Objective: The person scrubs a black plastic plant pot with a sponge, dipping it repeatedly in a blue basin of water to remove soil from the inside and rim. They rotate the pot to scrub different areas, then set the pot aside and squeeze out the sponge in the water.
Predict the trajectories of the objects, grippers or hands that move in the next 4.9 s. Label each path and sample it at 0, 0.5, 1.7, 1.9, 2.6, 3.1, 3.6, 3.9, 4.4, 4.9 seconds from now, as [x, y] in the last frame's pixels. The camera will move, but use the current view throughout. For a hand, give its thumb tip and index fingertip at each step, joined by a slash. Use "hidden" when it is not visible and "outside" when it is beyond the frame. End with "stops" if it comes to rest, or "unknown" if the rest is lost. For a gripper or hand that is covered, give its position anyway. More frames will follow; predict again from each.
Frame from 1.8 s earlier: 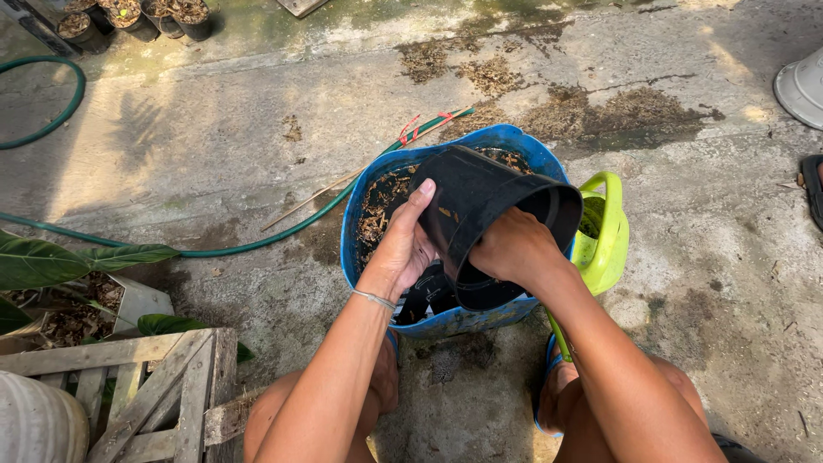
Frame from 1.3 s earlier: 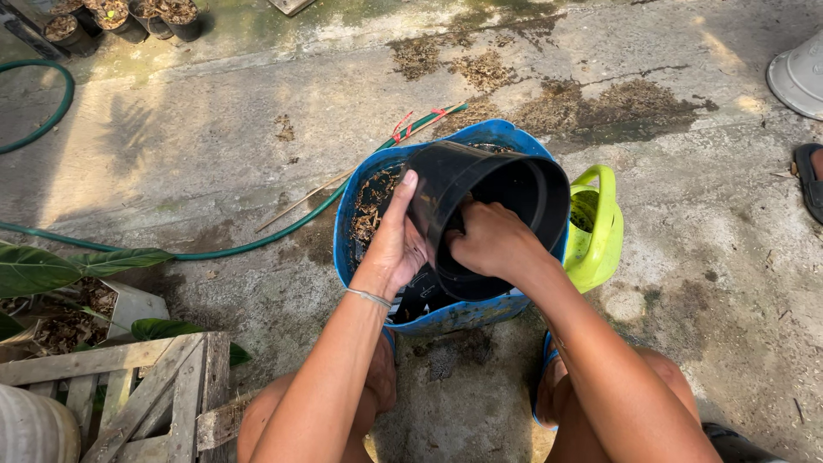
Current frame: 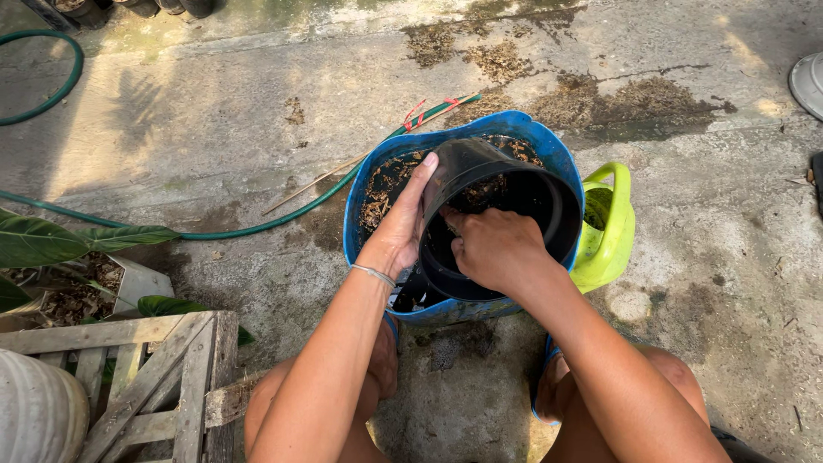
black plastic plant pot: [496, 216] [501, 218] [486, 201] [487, 204] [453, 202] [421, 185] [450, 184] [493, 216] stops
small yellowish sponge: hidden hidden [475, 202] hidden hidden hidden [448, 206] hidden hidden hidden
left hand: [428, 158]/[455, 164] [438, 160]/[457, 183] [419, 150]/[443, 166] [423, 154]/[444, 166] [411, 158]/[417, 185] [389, 148]/[387, 170] [382, 150]/[421, 173] [427, 163]/[458, 188] stops
right hand: [459, 244]/[444, 213] [472, 247]/[470, 236] [476, 213]/[485, 184] [451, 237]/[442, 227] [452, 257]/[447, 250] [544, 180]/[527, 174] [490, 182]/[478, 164] [472, 216]/[455, 174] [462, 220]/[448, 193] [467, 227]/[447, 219]

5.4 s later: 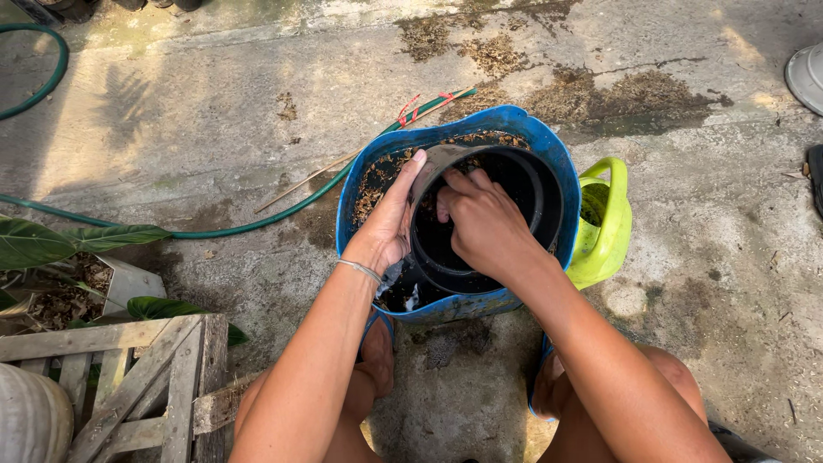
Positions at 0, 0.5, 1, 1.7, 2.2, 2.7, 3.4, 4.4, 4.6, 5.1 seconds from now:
black plastic plant pot: [484, 216] [482, 215] [458, 212] [483, 215] [480, 216] [475, 210] [474, 212] [493, 217] [480, 212] [440, 213]
left hand: [418, 154]/[443, 173] [412, 156]/[437, 183] [392, 153]/[432, 170] [410, 157]/[432, 158] [405, 157]/[428, 161] [403, 157]/[426, 153] [399, 157]/[432, 152] [418, 164]/[445, 174] [414, 160]/[441, 174] [426, 183]/[421, 209]
right hand: [464, 226]/[450, 220] [443, 234]/[430, 232] [459, 218]/[450, 216] [455, 217]/[461, 197] [456, 221]/[458, 196] [459, 218]/[457, 195] [464, 219]/[459, 213] [455, 222]/[461, 196] [453, 217]/[459, 190] [440, 240]/[439, 216]

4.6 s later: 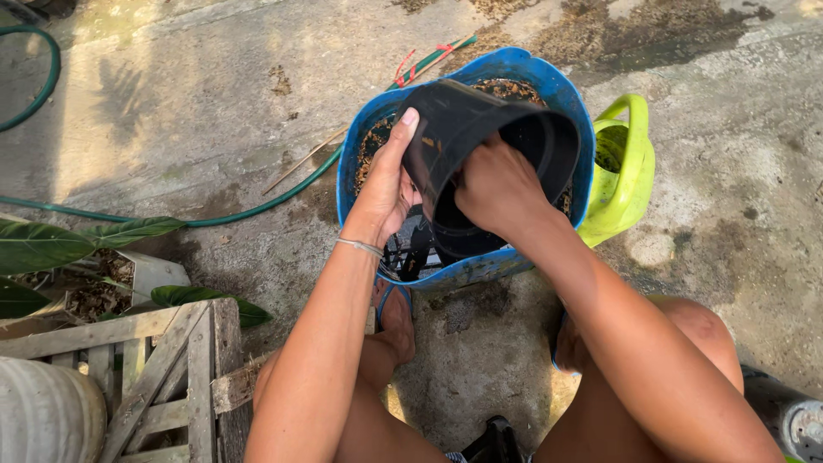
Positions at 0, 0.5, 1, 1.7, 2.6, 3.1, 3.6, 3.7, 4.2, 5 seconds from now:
black plastic plant pot: [486, 165] [446, 172] [452, 174] [452, 164] [387, 135] [388, 118] [413, 118] [428, 119] [442, 131] [442, 144]
small yellowish sponge: hidden hidden hidden hidden [508, 110] [479, 108] [463, 108] [450, 114] [410, 173] [400, 163]
left hand: [408, 114]/[440, 128] [426, 141]/[425, 170] [453, 143]/[399, 176] [465, 150]/[394, 154] [329, 101]/[350, 107] [313, 102]/[367, 87] [333, 100]/[381, 83] [354, 103]/[401, 90] [370, 109]/[415, 105] [376, 110]/[429, 117]
right hand: [457, 174]/[461, 144] [449, 201]/[446, 175] [482, 238]/[485, 233] [479, 244]/[482, 246] [501, 119]/[508, 111] [474, 99]/[475, 90] [481, 122]/[482, 104] [468, 129]/[464, 121] [429, 179]/[417, 172] [410, 156]/[405, 155]

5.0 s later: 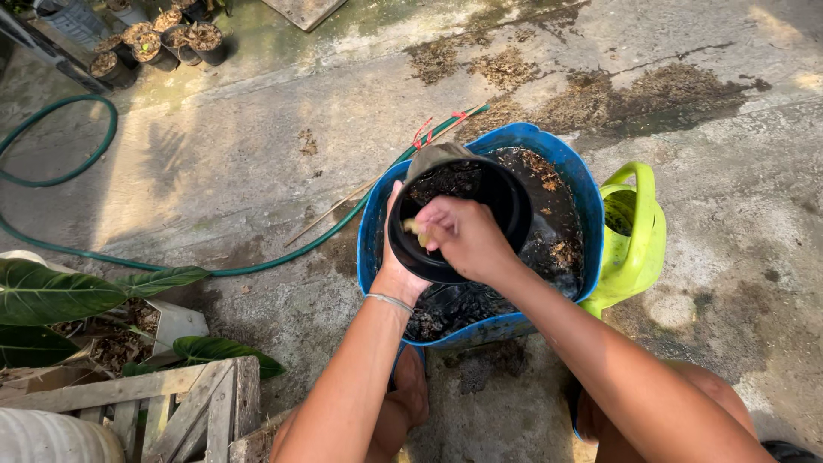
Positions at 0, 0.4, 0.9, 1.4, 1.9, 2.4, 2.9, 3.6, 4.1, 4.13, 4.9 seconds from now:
black plastic plant pot: [459, 213] [481, 226] [494, 233] [478, 227] [493, 241] [500, 240] [495, 226] [492, 231] [491, 236] [489, 235] [498, 230]
small yellowish sponge: [419, 229] [438, 219] [458, 200] [455, 194] hidden hidden hidden [445, 236] hidden hidden hidden
left hand: [399, 183]/[446, 189] [415, 194]/[457, 205] [426, 194]/[463, 198] [420, 186]/[461, 189] [434, 198]/[467, 206] [439, 194]/[474, 203] [434, 190]/[466, 197] [426, 190]/[464, 193] [425, 195]/[464, 196] [423, 196]/[464, 197] [433, 189]/[465, 187]
right hand: [428, 223]/[424, 222] [441, 209]/[432, 210] [458, 194]/[452, 187] [468, 209]/[461, 197] [466, 226]/[467, 225] [480, 216]/[479, 209] [457, 232]/[456, 229] [459, 243]/[454, 242] [464, 221]/[465, 219] [461, 227]/[462, 225] [466, 221]/[466, 219]

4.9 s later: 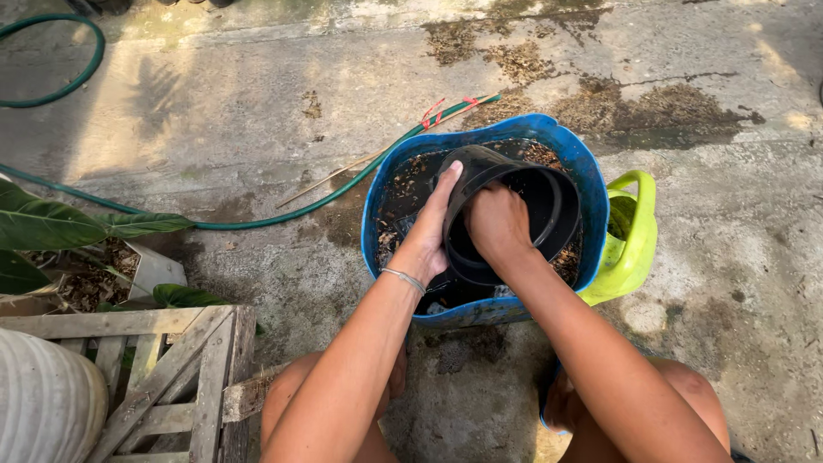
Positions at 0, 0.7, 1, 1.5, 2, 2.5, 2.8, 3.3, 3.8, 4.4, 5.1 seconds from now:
right hand: [474, 204]/[474, 202] [488, 200]/[490, 196] [483, 212]/[487, 210] [463, 201]/[462, 199] [467, 207]/[464, 198] [464, 207]/[463, 195] [463, 217]/[447, 202] [468, 219]/[468, 213] [467, 224]/[468, 214] [465, 220]/[462, 181] [474, 228]/[460, 204]

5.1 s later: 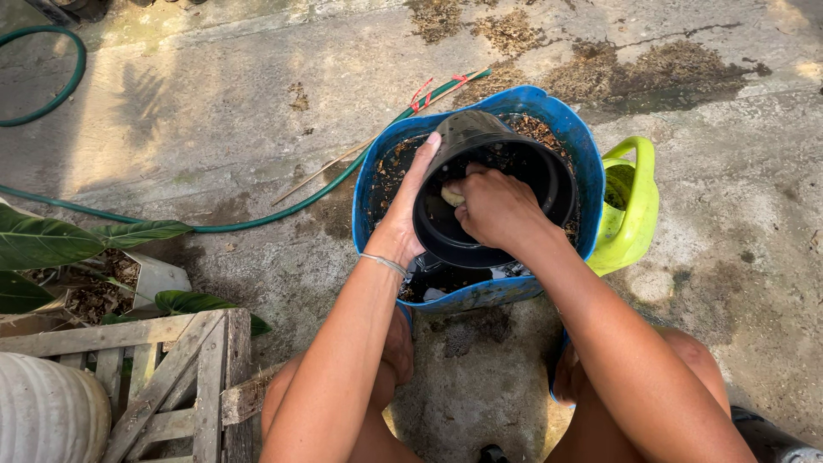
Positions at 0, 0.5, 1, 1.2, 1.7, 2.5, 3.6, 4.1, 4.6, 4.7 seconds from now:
black plastic plant pot: [494, 190] [503, 193] [496, 186] [499, 187] [496, 183] [486, 176] [482, 170] [496, 181] [464, 191] [470, 193]
small yellowish sponge: [451, 194] [465, 181] [478, 169] [459, 180] [462, 187] [467, 198] [483, 161] hidden hidden hidden
left hand: [431, 138]/[469, 152] [445, 144]/[472, 148] [431, 134]/[471, 142] [431, 137]/[470, 144] [444, 139]/[464, 149] [425, 133]/[462, 144] [420, 127]/[451, 132] [453, 146]/[447, 158] [478, 168]/[409, 168] [484, 171]/[416, 172]
right hand: [465, 210]/[449, 187] [454, 175]/[452, 169] [487, 184]/[494, 155] [469, 191]/[478, 145] [473, 199]/[486, 189] [457, 199]/[465, 188] [478, 183]/[486, 167] [463, 205]/[464, 184] [507, 262]/[514, 252] [505, 265]/[513, 255]

